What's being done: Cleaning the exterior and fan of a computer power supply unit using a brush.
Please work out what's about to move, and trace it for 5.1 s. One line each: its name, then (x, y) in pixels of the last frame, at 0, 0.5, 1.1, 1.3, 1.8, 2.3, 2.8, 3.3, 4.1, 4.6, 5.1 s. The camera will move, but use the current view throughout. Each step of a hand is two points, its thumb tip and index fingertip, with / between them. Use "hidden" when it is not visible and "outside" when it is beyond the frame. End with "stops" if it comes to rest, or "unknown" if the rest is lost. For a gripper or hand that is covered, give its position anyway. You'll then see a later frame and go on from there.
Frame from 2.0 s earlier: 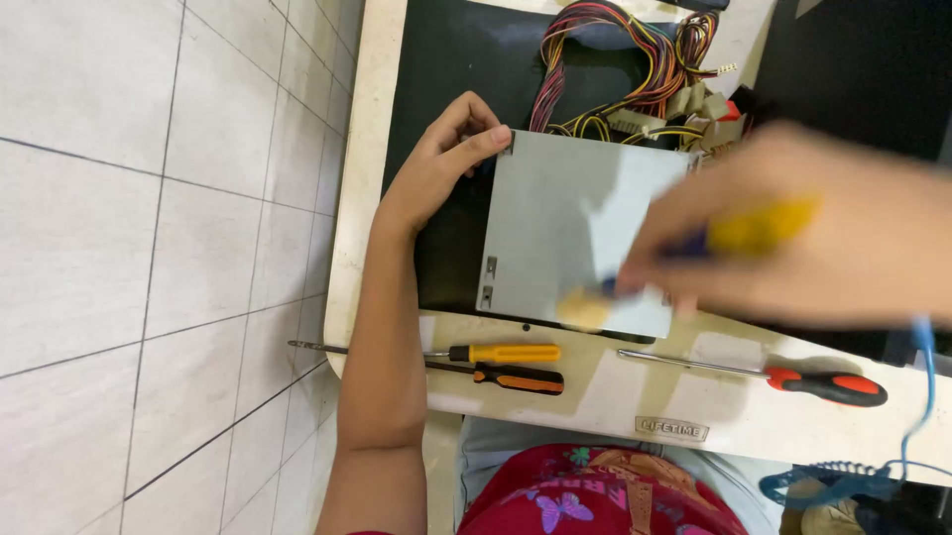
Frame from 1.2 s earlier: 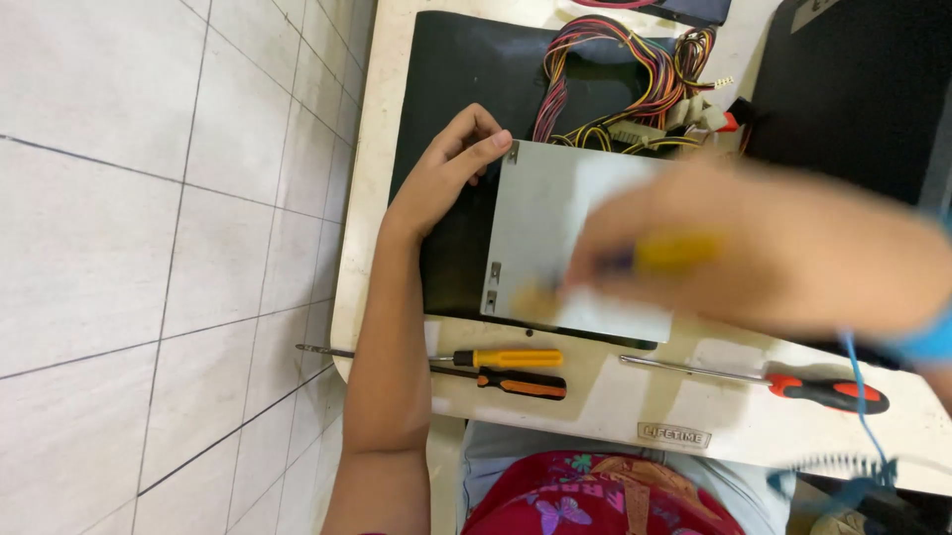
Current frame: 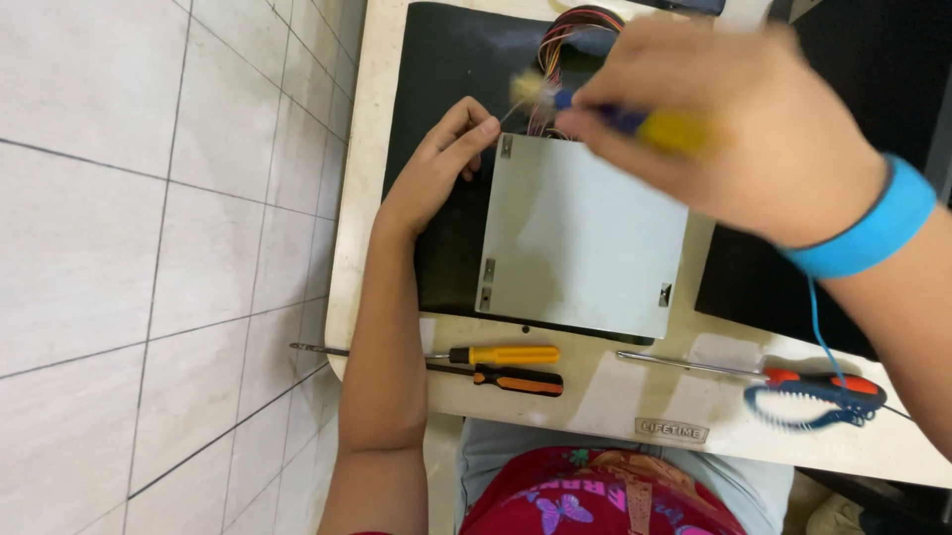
blue and yellow paintbrush: (613, 116) (588, 206) (651, 163) (698, 138) (673, 29) (610, 57) (615, 120) (527, 253) (513, 306) (533, 308) (762, 189)
right hand: (566, 121)/(582, 109) (543, 227)/(540, 226) (571, 174)/(589, 198) (612, 129)/(648, 113) (640, 21)/(674, 28) (563, 64)/(593, 55) (576, 125)/(586, 111) (484, 245)/(493, 243) (474, 322)/(474, 302) (556, 314)/(508, 302) (711, 168)/(720, 177)

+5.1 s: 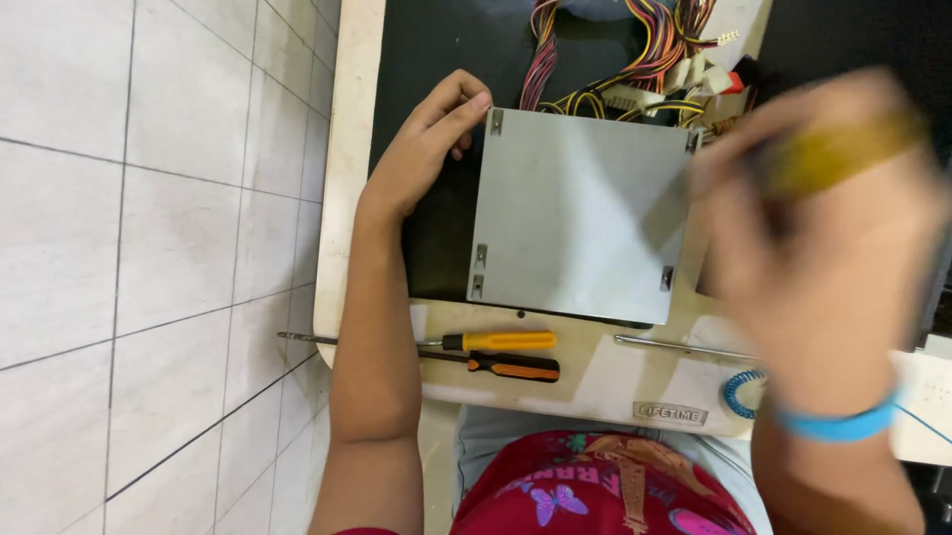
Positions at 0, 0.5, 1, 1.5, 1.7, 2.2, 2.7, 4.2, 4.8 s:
blue and yellow paintbrush: (781, 163) (827, 357) (870, 298) (844, 330) (843, 328) (856, 280) (513, 263) (516, 252) (659, 23)
left hand: (484, 97)/(481, 123) (480, 90)/(482, 121) (484, 92)/(481, 119) (485, 95)/(479, 121) (485, 96)/(479, 121) (512, 126)/(489, 119) (511, 129)/(484, 123) (506, 125)/(483, 123) (465, 83)/(483, 125)
right hand: (725, 140)/(735, 150) (762, 326)/(781, 321) (788, 260)/(851, 267) (712, 293)/(736, 294) (710, 299)/(749, 300) (748, 231)/(766, 247) (457, 271)/(493, 270) (449, 240)/(491, 255) (562, 18)/(604, 37)

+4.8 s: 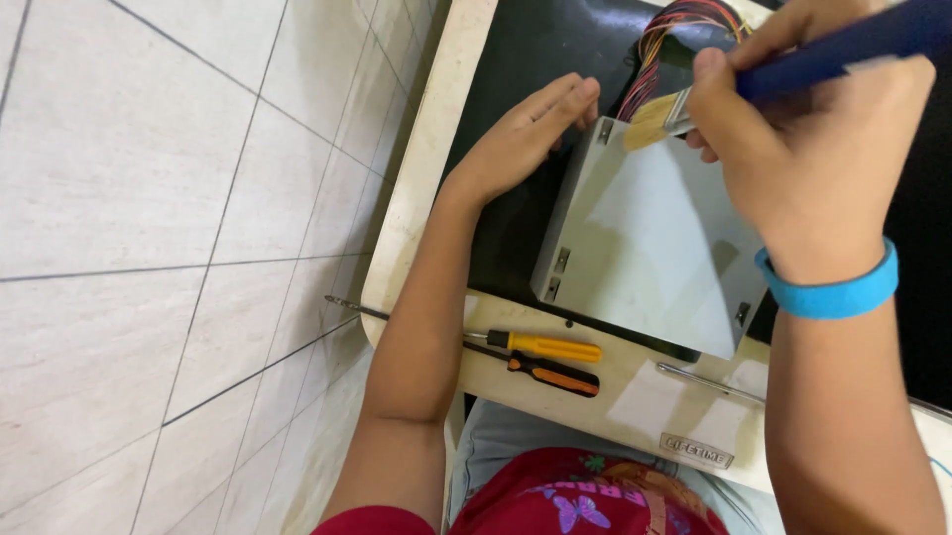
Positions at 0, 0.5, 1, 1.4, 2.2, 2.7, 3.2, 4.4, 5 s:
blue and yellow paintbrush: (811, 62) (701, 76) (701, 64) (768, 44) (808, 122) (750, 71) (708, 49) (671, 250) outside
left hand: (588, 86)/(585, 131) (600, 99)/(580, 128) (600, 99)/(579, 131) (598, 95)/(569, 128) (579, 128)/(579, 132) (576, 125)/(579, 130) (577, 126)/(579, 132) (579, 129)/(577, 131) (598, 133)/(589, 129)
right hand: (708, 41)/(749, 66) (598, 100)/(641, 125) (627, 67)/(676, 95) (689, 25)/(703, 36) (638, 99)/(662, 98) (595, 131)/(632, 130) (612, 97)/(641, 107) (566, 307)/(591, 288) (850, 163)/(881, 148)

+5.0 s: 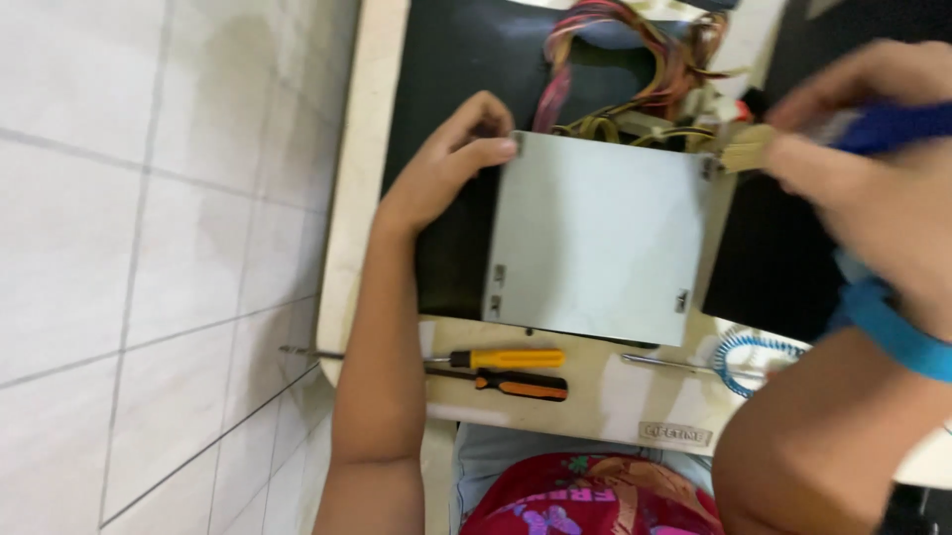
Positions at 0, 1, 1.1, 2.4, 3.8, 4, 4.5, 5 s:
blue and yellow paintbrush: (885, 131) (816, 224) (762, 270) (832, 385) (618, 457) (716, 141) (564, 266) (530, 514)
left hand: (513, 147)/(507, 143) (506, 150)/(504, 142) (508, 149)/(505, 143) (513, 150)/(504, 145) (503, 134)/(497, 144) (500, 134)/(498, 143) (499, 133)/(497, 143) (496, 121)/(497, 144)
right hand: (754, 139)/(779, 121) (727, 177)/(747, 145) (707, 246)/(710, 209) (790, 451)/(744, 334) (549, 390)/(547, 383) (619, 158)/(627, 143) (511, 292)/(516, 297) outside/(514, 508)

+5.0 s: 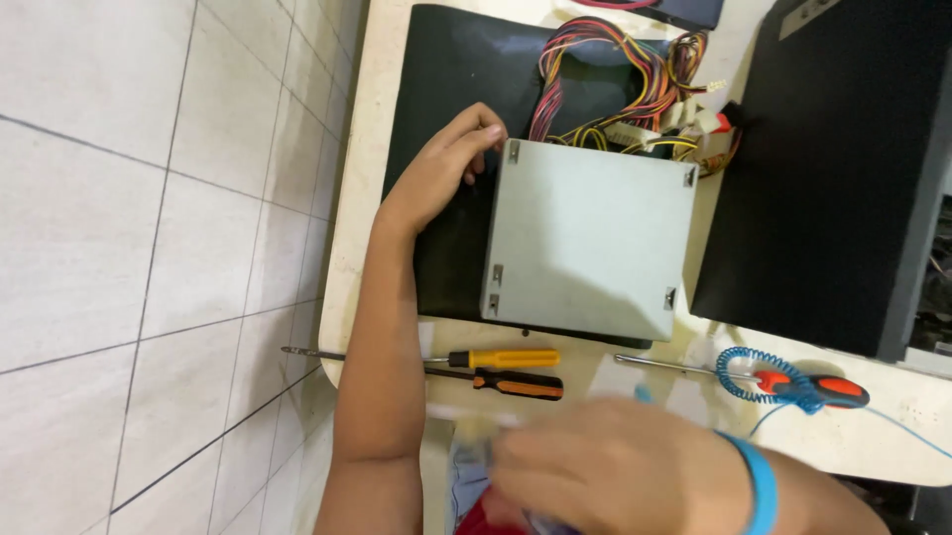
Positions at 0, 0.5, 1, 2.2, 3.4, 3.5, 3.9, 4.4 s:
blue and yellow paintbrush: (528, 498) (693, 376) (708, 363) (899, 332) (877, 87) (734, 311) (890, 119) (842, 355)
gray power supply unit with cables: (589, 239) (591, 240) (606, 248) (589, 205) (591, 208) (590, 204) (599, 208) (591, 201)
left hand: (494, 131)/(494, 152) (521, 204)/(479, 196) (546, 266)/(506, 180) (584, 311)/(464, 217) (578, 319)/(479, 230) (578, 315)/(480, 227) (582, 318)/(482, 231) (571, 305)/(479, 231)
right hand: (526, 517)/(513, 495) (653, 415)/(651, 403) (649, 385)/(698, 390) (814, 328)/(778, 279) (781, 76)/(778, 69) (686, 291)/(648, 297) (872, 129)/(863, 121) (787, 339)/(771, 328)

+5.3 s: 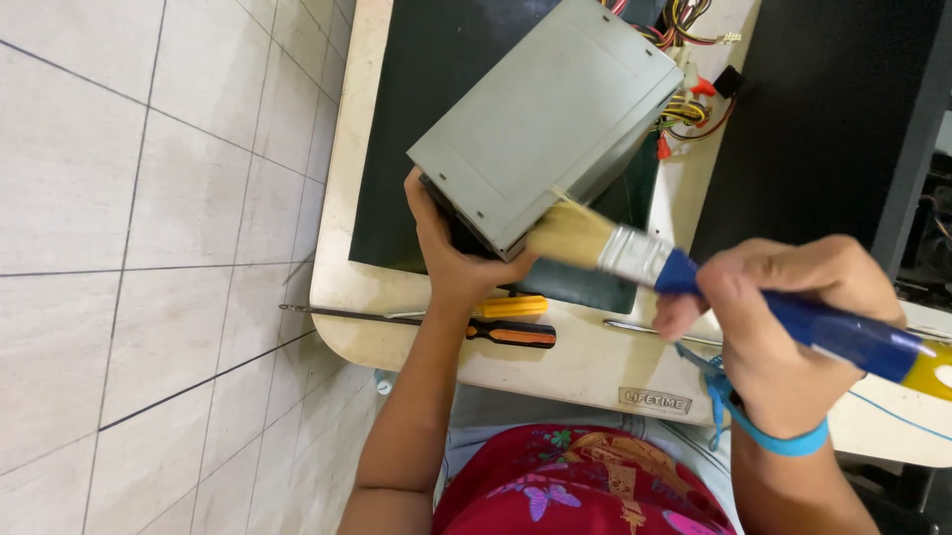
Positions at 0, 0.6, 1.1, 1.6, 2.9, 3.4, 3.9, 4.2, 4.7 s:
blue and yellow paintbrush: (773, 308) (783, 400) (778, 290) (885, 153) (658, 242) (630, 244) (662, 198) (801, 317) (873, 291)
gray power supply unit with cables: (546, 122) (564, 149) (572, 166) (583, 171) (581, 172) (579, 173) (581, 174) (589, 185) (612, 209)
left hand: (533, 243)/(438, 159) (551, 264)/(450, 178) (549, 273)/(464, 180) (558, 284)/(468, 188) (556, 304)/(473, 188) (556, 302)/(472, 187) (561, 300)/(476, 188) (562, 310)/(482, 200) (561, 331)/(507, 222)
right hand: (708, 256)/(765, 306) (759, 354)/(771, 377) (717, 225)/(729, 212) (869, 181)/(874, 175) (512, 260)/(521, 256) (483, 242)/(462, 229) (522, 184)/(515, 185) (660, 261)/(669, 263) (757, 215)/(777, 242)

